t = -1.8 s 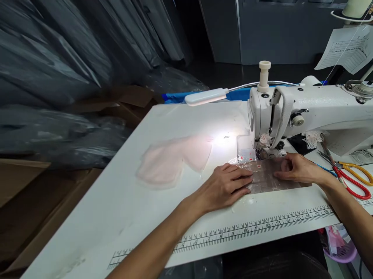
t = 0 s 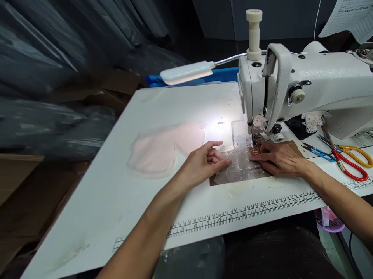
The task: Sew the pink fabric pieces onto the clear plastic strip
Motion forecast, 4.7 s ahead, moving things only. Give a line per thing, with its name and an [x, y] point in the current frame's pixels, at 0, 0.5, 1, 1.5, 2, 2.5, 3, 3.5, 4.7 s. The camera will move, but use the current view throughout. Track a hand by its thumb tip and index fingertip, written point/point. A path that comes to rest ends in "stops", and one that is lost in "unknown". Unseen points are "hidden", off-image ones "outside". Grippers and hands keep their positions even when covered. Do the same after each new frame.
sheer pink fabric piece: [240, 165] [240, 163] [242, 164] [240, 165] [244, 162] [244, 163] [247, 161] stops
left hand: [234, 160]/[225, 144] [237, 160]/[226, 145] [240, 160]/[226, 145] [236, 157]/[224, 144] [249, 159]/[250, 153] [251, 152]/[252, 146] [252, 153]/[253, 142] stops
right hand: [259, 162]/[248, 160] [262, 155]/[249, 155] [263, 160]/[250, 159] [263, 168]/[250, 169] [263, 168]/[251, 169] [264, 161]/[253, 160] [263, 160]/[252, 157] stops

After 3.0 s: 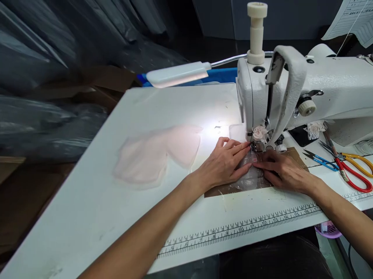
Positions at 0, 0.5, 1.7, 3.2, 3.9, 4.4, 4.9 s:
sheer pink fabric piece: [246, 170] [246, 170] [247, 169] [246, 162] stops
left hand: [251, 162]/[252, 149] [251, 162]/[254, 150] [251, 162]/[255, 150] [253, 160]/[251, 150] [252, 173]/[254, 170] [252, 170]/[252, 170] [252, 170]/[253, 172]
right hand: [263, 169]/[251, 165] [262, 170]/[250, 166] [264, 168]/[251, 165] [263, 165]/[252, 159] [271, 152]/[267, 157] [265, 160]/[257, 156] [265, 163]/[254, 158]

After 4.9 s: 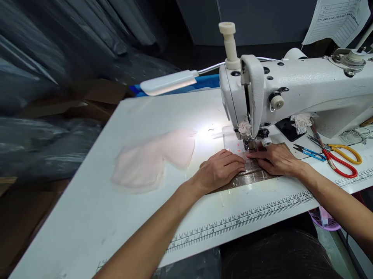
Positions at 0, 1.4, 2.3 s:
sheer pink fabric piece: [240, 157] [234, 147] [234, 140]
left hand: [244, 166]/[246, 168] [240, 168]/[246, 157] [240, 163]/[245, 152]
right hand: [257, 159]/[247, 156] [253, 159]/[246, 153] [259, 144]/[265, 151]

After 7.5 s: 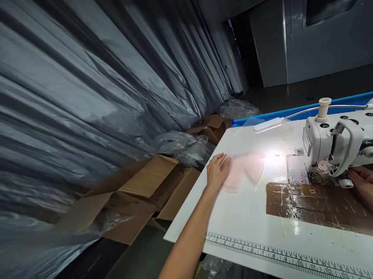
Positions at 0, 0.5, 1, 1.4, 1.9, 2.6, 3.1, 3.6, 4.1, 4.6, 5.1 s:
sheer pink fabric piece: [233, 173] [247, 167] [299, 242] [305, 212] [310, 197] [308, 198] [301, 198] [316, 202] [295, 200] stops
left hand: [229, 160]/[229, 158] [242, 166]/[244, 161] [295, 209]/[303, 203] [311, 193]/[304, 191] [292, 175]/[283, 179] [289, 168]/[288, 169] [299, 155]/[299, 160] [314, 224]/[319, 200] [296, 188]/[292, 177] [292, 186]/[287, 173] [293, 186]/[286, 173]
right hand: [337, 168]/[342, 176] [341, 178]/[340, 185] [323, 252]/[308, 232] [316, 218]/[315, 210] unknown

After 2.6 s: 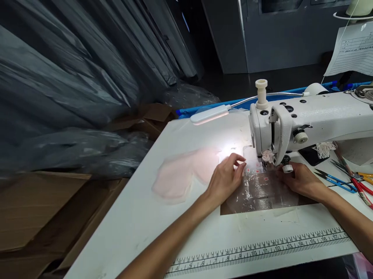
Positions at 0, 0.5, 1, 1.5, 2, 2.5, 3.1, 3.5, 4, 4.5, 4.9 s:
sheer pink fabric piece: [262, 189] [257, 191] [269, 192] [249, 195] [251, 192] [252, 190] [253, 190] [252, 190] [254, 192] [256, 190] [257, 190]
left hand: [244, 163]/[243, 164] [254, 147]/[255, 152] [266, 215]/[272, 189] [249, 184]/[248, 171] [247, 181]/[244, 167] [248, 181]/[243, 167] [248, 183]/[244, 168] [247, 182]/[244, 169] [254, 177]/[255, 173] [261, 174]/[263, 166] [261, 177]/[263, 167]
right hand: [276, 175]/[281, 180] [279, 187]/[280, 180] [269, 180]/[279, 179] [248, 180]/[247, 183] [265, 182]/[256, 177] [272, 181]/[260, 177] [272, 184]/[261, 179] [275, 191]/[262, 190] [275, 192]/[262, 191] [275, 186]/[264, 182] [275, 187]/[264, 183]

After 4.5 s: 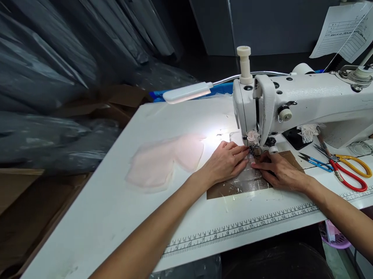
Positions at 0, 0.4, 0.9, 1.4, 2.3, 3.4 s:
sheer pink fabric piece: [242, 175] [243, 175] [244, 174] [245, 173] [245, 168] [249, 163]
left hand: [247, 159]/[250, 152] [248, 162]/[249, 153] [248, 163]/[250, 153] [248, 163]/[251, 154] [249, 172]/[251, 164] [247, 171]/[251, 168]
right hand: [261, 170]/[250, 167] [261, 171]/[250, 168] [261, 170]/[250, 169] [261, 171]/[250, 170] [261, 169]/[250, 166] [266, 160]/[255, 158]

